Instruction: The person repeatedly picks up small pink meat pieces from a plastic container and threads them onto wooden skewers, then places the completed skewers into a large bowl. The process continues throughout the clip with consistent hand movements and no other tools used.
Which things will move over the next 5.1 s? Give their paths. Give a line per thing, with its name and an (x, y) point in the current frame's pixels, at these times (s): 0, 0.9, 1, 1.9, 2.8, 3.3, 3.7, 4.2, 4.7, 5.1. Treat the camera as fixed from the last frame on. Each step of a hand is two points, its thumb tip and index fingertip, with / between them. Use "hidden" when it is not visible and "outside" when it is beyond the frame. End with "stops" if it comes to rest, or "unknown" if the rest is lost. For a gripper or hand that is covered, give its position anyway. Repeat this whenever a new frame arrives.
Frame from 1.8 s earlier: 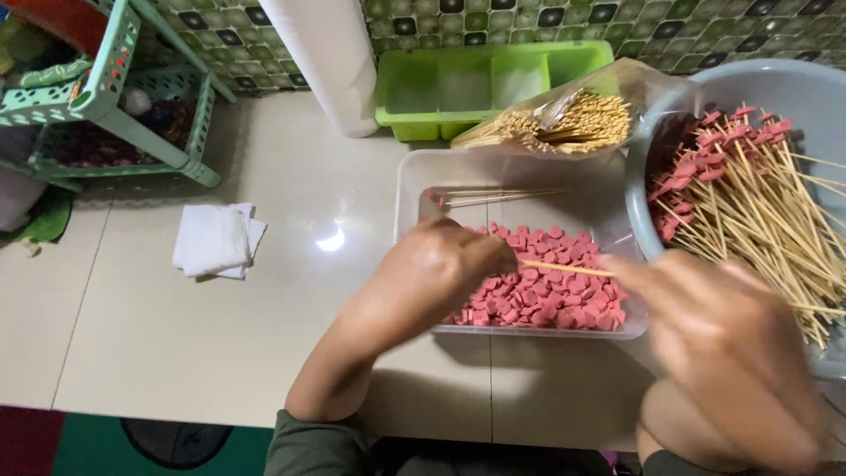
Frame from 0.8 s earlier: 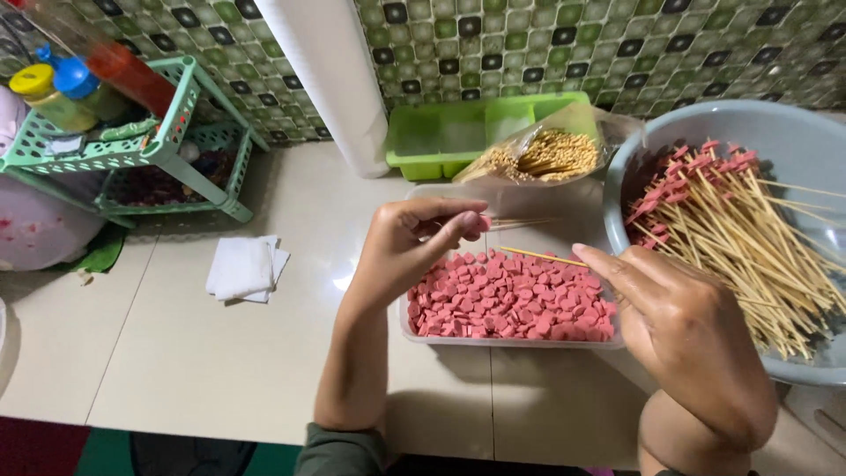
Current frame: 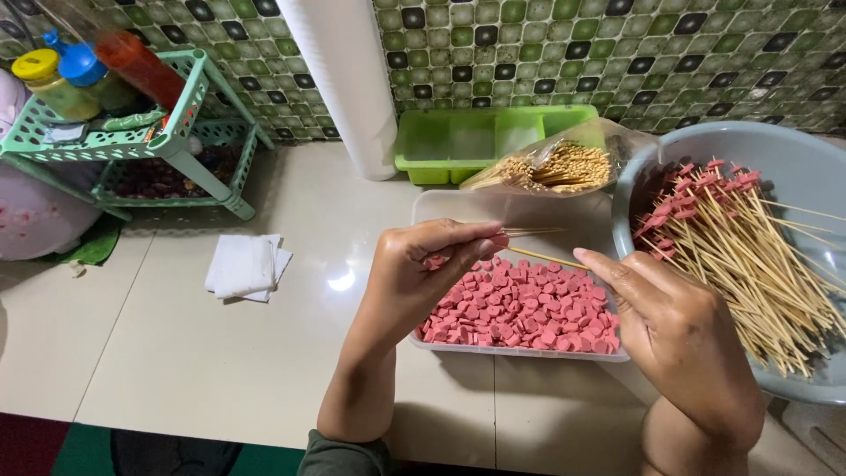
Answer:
wooden skewer: (555, 259) (531, 259) hidden hidden hidden hidden hidden hidden hidden hidden
wooden skewer: hidden hidden hidden hidden hidden (685, 259) (655, 259) (605, 274) (612, 287) (582, 287)
small pink meat piece: (498, 242) (490, 263) hidden hidden hidden hidden hidden hidden hidden hidden
left hand: (487, 249)/(500, 227) (441, 249)/(430, 209) (435, 247)/(424, 209) (439, 274)/(429, 227) (466, 290)/(464, 255) (487, 286)/(496, 228) (502, 283)/(501, 276) (494, 269)/(493, 277) (477, 274)/(474, 279) (504, 279)/(510, 267)
right hand: (641, 303)/(580, 254) (563, 256)/(542, 262) (530, 247)/(524, 261) (579, 191)/(582, 176) (578, 185)/(566, 186) outside/(831, 283) unknown

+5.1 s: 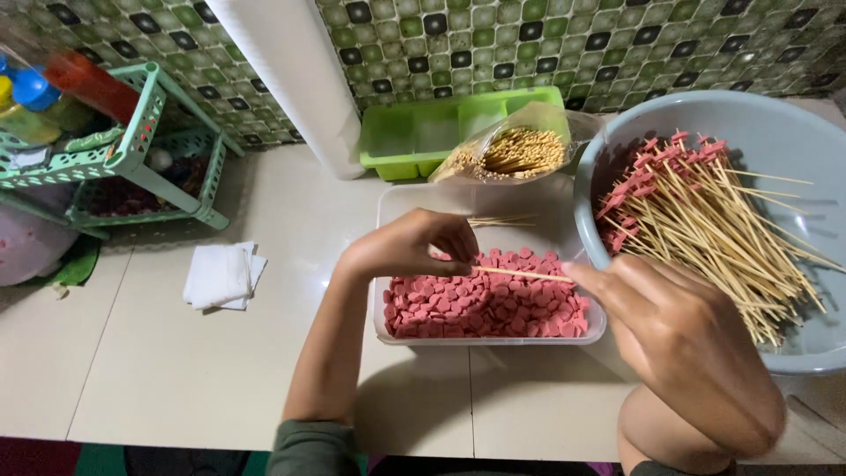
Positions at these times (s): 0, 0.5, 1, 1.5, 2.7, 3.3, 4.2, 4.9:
wooden skewer: (531, 275) (513, 244) (508, 248) (526, 241) hidden hidden hidden hidden
small pink meat piece: (446, 257) (441, 237) (444, 243) (478, 241) hidden hidden hidden hidden
left hand: (466, 271)/(471, 258) (439, 253)/(451, 223) (450, 262)/(457, 230) (420, 216)/(436, 194) (416, 248)/(408, 220) (443, 252)/(428, 233) (474, 274)/(465, 242) (477, 258)/(483, 252)
right hand: (614, 296)/(567, 267) (600, 269)/(546, 235) (578, 266)/(530, 236) (556, 256)/(547, 241) (533, 171)/(525, 168) (522, 183)/(522, 173) (533, 165)/(533, 163) (677, 211)/(711, 176)

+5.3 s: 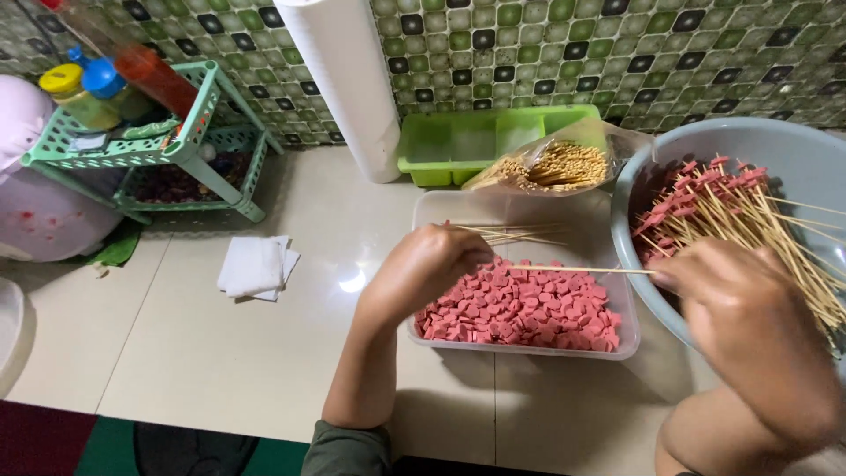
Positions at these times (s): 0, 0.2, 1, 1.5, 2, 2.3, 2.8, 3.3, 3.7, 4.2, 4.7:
wooden skewer: (588, 270) (612, 248) (615, 269) (596, 253) (592, 251) (589, 260) (584, 266) (515, 231) hidden hidden hidden
small pink meat piece: hidden hidden hidden (508, 219) (503, 236) (505, 248) (498, 264) hidden hidden hidden hidden
left hand: (483, 260)/(487, 261) (475, 265)/(483, 270) (488, 280)/(483, 284) (503, 234)/(503, 192) (499, 246)/(494, 202) (514, 267)/(503, 236) (515, 280)/(495, 232) (433, 293)/(395, 229) (406, 295)/(382, 235) (431, 289)/(425, 242) (446, 280)/(443, 241)
right hand: (695, 285)/(654, 276) (761, 294)/(688, 254) (726, 304)/(679, 271) (716, 292)/(667, 257) (699, 281)/(657, 252) (703, 287)/(658, 258) (673, 292)/(639, 263) (543, 240)/(534, 250) (520, 224)/(515, 231) (571, 188)/(568, 180) (594, 169)/(592, 168)

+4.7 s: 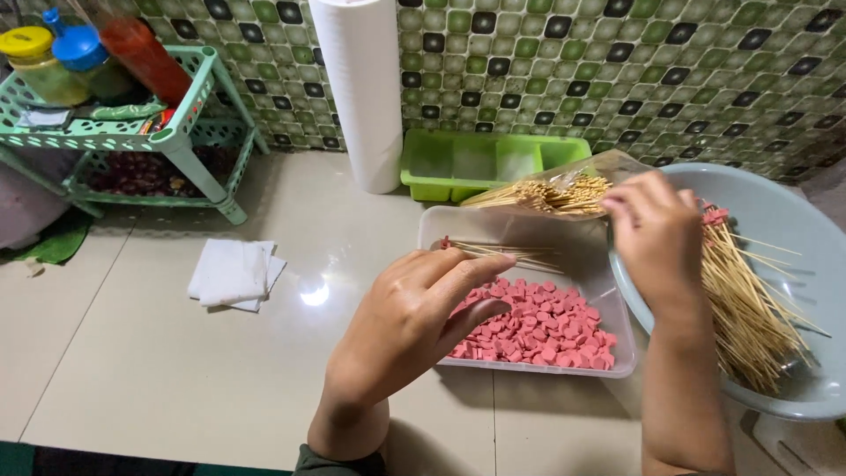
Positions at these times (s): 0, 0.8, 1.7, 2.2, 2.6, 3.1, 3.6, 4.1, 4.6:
wooden skewer: hidden (695, 312) (641, 300) (619, 295) (593, 286) (582, 302) (585, 300) (584, 297) (576, 295)
small pink meat piece: hidden hidden hidden hidden (537, 266) (535, 294) (534, 294) (534, 289) (519, 294)
left hand: (506, 300)/(509, 260) (532, 297)/(532, 272) (443, 295)/(450, 307) (506, 270)/(514, 260) (532, 274)/(551, 244) (533, 312)/(540, 278) (537, 315)/(534, 285) (538, 307)/(537, 282) (528, 315)/(525, 259)
right hand: (607, 200)/(605, 200) (828, 316)/(780, 316) (712, 321)/(685, 305) (707, 324)/(662, 299) (659, 314)/(629, 287) (659, 327)/(624, 300) (652, 326)/(626, 299) (648, 327)/(624, 297) (624, 305)/(614, 288)

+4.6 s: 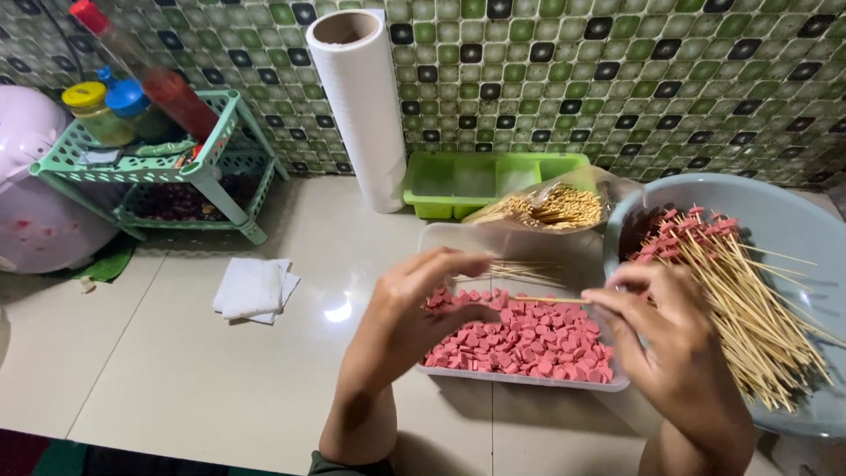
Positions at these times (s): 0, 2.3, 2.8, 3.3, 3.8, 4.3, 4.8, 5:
clear plastic bag of skewers: (550, 205) (550, 205) (550, 205) (549, 206) (527, 191) (568, 203) (552, 200) (523, 203)
wooden skewer: hidden hidden (604, 301) (619, 289) (603, 317) (612, 321) stops
left hand: (493, 316)/(487, 263) (492, 316)/(492, 263) (529, 310)/(520, 309) (522, 240)/(513, 181) (495, 210)/(506, 192) (524, 224)/(527, 195) (490, 209)/(504, 193) (474, 218)/(472, 198)

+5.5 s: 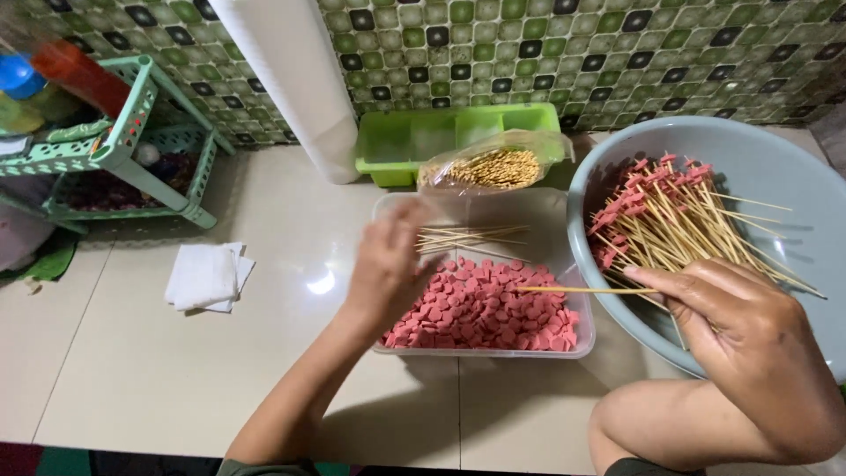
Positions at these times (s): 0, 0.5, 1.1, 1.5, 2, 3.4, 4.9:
wooden skewer: (587, 290) (577, 301) (577, 248) (550, 262) (539, 260) (488, 257) hidden
small pink meat piece: hidden hidden (485, 234) (476, 249) (462, 247) (441, 264) hidden
left hand: (447, 252)/(433, 213) (471, 268)/(469, 274) (486, 244)/(483, 248) (470, 260)/(480, 254) (459, 261)/(454, 259) (315, 285)/(283, 245) (432, 287)/(429, 234)
right hand: (676, 297)/(629, 272) (673, 306)/(618, 283) (679, 282)/(633, 246) (648, 286)/(594, 253) (629, 289)/(583, 254) (547, 252)/(524, 257) (601, 205)/(608, 197)

